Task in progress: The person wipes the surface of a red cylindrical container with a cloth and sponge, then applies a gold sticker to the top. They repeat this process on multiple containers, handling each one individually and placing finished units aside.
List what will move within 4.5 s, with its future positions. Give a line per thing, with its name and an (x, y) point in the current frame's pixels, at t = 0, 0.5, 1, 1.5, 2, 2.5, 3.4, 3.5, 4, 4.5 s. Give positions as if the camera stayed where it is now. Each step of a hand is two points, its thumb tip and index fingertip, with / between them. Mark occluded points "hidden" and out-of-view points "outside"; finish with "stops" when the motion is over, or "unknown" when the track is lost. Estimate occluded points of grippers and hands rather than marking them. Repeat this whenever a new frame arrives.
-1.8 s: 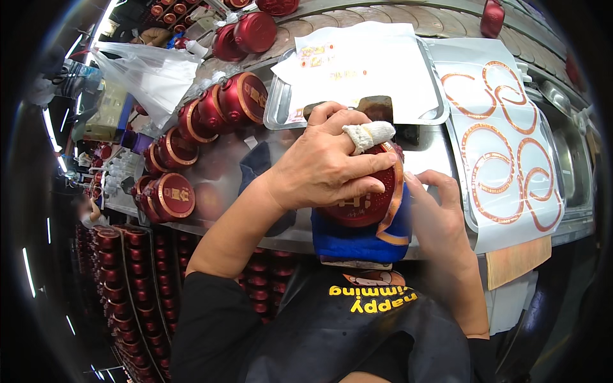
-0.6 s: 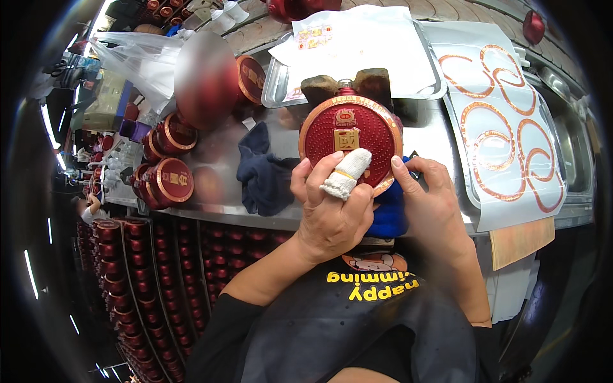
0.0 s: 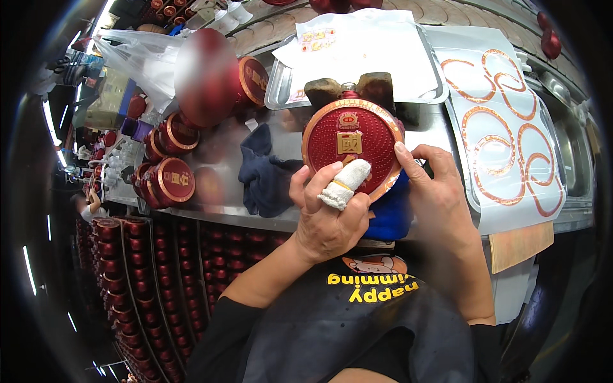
round red bottle with gold rim: (352, 146) (355, 147) (358, 145) (361, 144) (363, 144) (369, 143) (374, 141) (378, 139) stops
gold ring sticker: (398, 151) (402, 150) (403, 146) (405, 144) (407, 140) (408, 128) (413, 125) (415, 120) (417, 116) (417, 115)
left hand: (361, 205)/(359, 202) (330, 202)/(335, 197) (381, 195)/(357, 162) (381, 194)/(358, 157) (366, 202)/(341, 167) (328, 188)/(324, 185) (354, 196)/(307, 153) (362, 191)/(306, 147) (353, 188)/(311, 145) (355, 189)/(314, 146)
right hand: (419, 183)/(398, 146) (413, 207)/(391, 177) (385, 179)/(404, 132) (388, 178)/(401, 132) (382, 189)/(401, 136) (388, 187)/(403, 148) (393, 184)/(413, 142) (394, 184)/(411, 144) (398, 183)/(414, 147) (399, 183)/(416, 146)

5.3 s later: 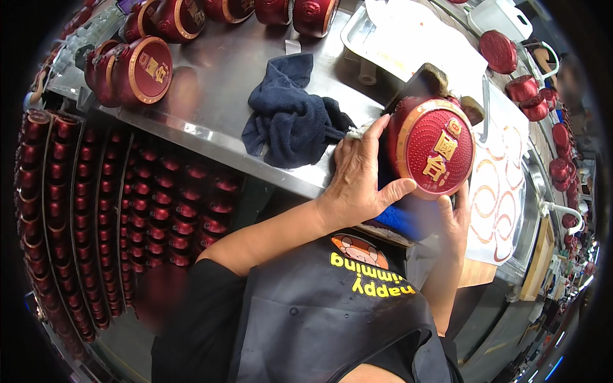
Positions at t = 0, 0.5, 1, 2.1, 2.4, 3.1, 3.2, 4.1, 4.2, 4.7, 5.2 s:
round red bottle with gold rim: (431, 146) (432, 147) (434, 154) (426, 141) (426, 141) (432, 147) (429, 146) (434, 146) (434, 146) (450, 152) (450, 152)
dark blue cloth: (289, 115) (289, 115) (289, 115) (289, 115) (289, 115) (289, 115) (289, 115) (289, 115) (289, 115) (289, 115) (475, 148)
green scraper: hidden hidden hidden (468, 216) (457, 189) (486, 113) (479, 150) (455, 99) (479, 119) (465, 201) (453, 192)
gold ring sticker: (473, 150) (474, 151) (471, 161) stops
left hand: (413, 192)/(381, 116) (397, 249)/(412, 198) (428, 198)/(427, 116) (389, 235)/(414, 206) (384, 216)/(392, 162) (396, 193)/(383, 118) (396, 196)/(374, 110) (400, 202)/(382, 113) (400, 202)/(380, 112) (357, 157)/(352, 100) (448, 130)/(459, 124)
right hand: (440, 194)/(449, 166) (440, 195)/(449, 168) (436, 198)/(444, 171) (468, 214)/(486, 195) (455, 183)/(463, 171) (478, 108)/(479, 94) (476, 145)/(478, 129) (451, 81)/(457, 76) (474, 107)/(476, 109) (466, 199)/(470, 193) (454, 189)/(457, 182)

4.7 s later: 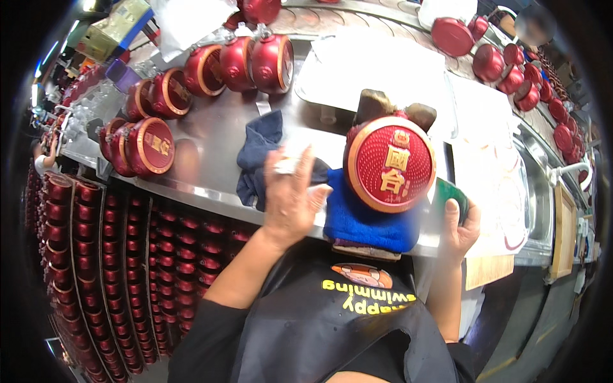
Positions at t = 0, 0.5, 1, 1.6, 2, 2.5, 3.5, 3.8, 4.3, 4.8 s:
dark blue cloth: (260, 158) (418, 151) (403, 173) (393, 178) (367, 188) (391, 175) (355, 177) (359, 186) (321, 194) (346, 166)
green scraper: (449, 202) (429, 197) (423, 194) (424, 190) (422, 188) (421, 191) (423, 199) (413, 193) (422, 190) (423, 196)
left hand: (329, 191)/(311, 144) (396, 143)/(404, 133) (387, 185)/(399, 166) (382, 200)/(397, 180) (380, 219)/(393, 200) (386, 188)/(398, 174) (356, 185)/(372, 170) (347, 195)/(362, 181) (372, 233)/(391, 215) (341, 164)/(351, 146)
right hand: (449, 200)/(453, 193) (432, 194)/(436, 186) (427, 191)/(433, 183) (428, 189)/(430, 182) (428, 189)/(430, 180) (427, 191)/(429, 182) (422, 200)/(431, 192) (416, 191)/(428, 184) (421, 190)/(427, 183) (422, 194)/(425, 187)

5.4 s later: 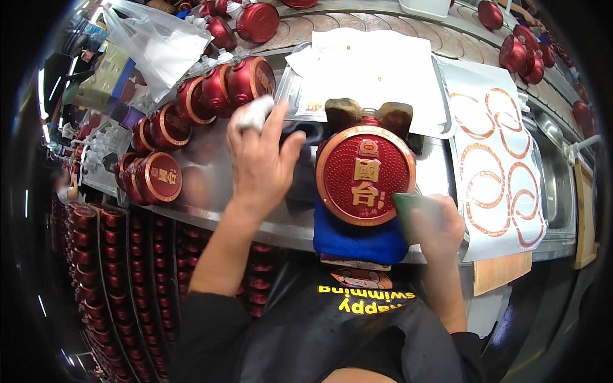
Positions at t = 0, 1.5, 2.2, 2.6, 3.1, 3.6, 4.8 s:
round red bottle with gold rim: (367, 172) (195, 170) (175, 161) stops
round red bottle with plain rim: hidden hidden (410, 16) (441, 24) (434, 147) (367, 170) (369, 173)
green scraper: (416, 216) (501, 168) (429, 213) stops
left hand: (305, 136)/(290, 105) (161, 160)/(164, 155) (167, 159)/(157, 151) (261, 188)/(252, 175) (427, 230)/(394, 128) (341, 153)/(355, 131) (345, 156)/(346, 135)
right hand: (410, 206)/(420, 195) (514, 161)/(507, 141) outside (444, 3)/(451, 5) (464, 84)/(474, 81) (437, 117)/(431, 100) (450, 64)/(452, 61)

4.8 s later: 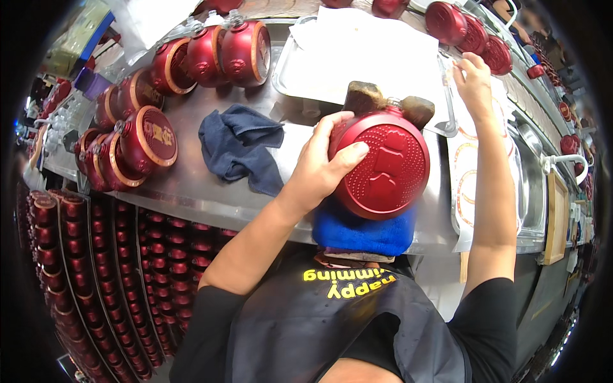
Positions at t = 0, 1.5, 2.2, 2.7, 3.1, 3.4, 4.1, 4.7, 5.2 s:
right hand: (454, 65)/(457, 63) (397, 146)/(408, 142) (412, 164)/(423, 134) (407, 165)/(419, 135) unknown

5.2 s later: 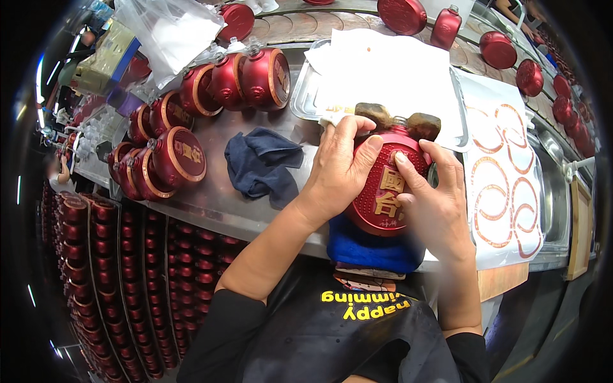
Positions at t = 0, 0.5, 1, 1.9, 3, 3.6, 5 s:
green scraper: (432, 176) (438, 172) (443, 168) (438, 175) hidden hidden hidden
left hand: (379, 140)/(368, 128) (395, 152)/(370, 130) (397, 154)/(370, 129) (399, 161)/(369, 125) (395, 178)/(367, 127) (387, 168)/(366, 127) (387, 201)/(354, 131)
right hand: (399, 195)/(398, 160) (431, 175)/(441, 135) (442, 153)/(436, 136) (437, 161)/(434, 140) (430, 194)/(408, 163) (429, 193)/(406, 162) (439, 214)/(413, 183)

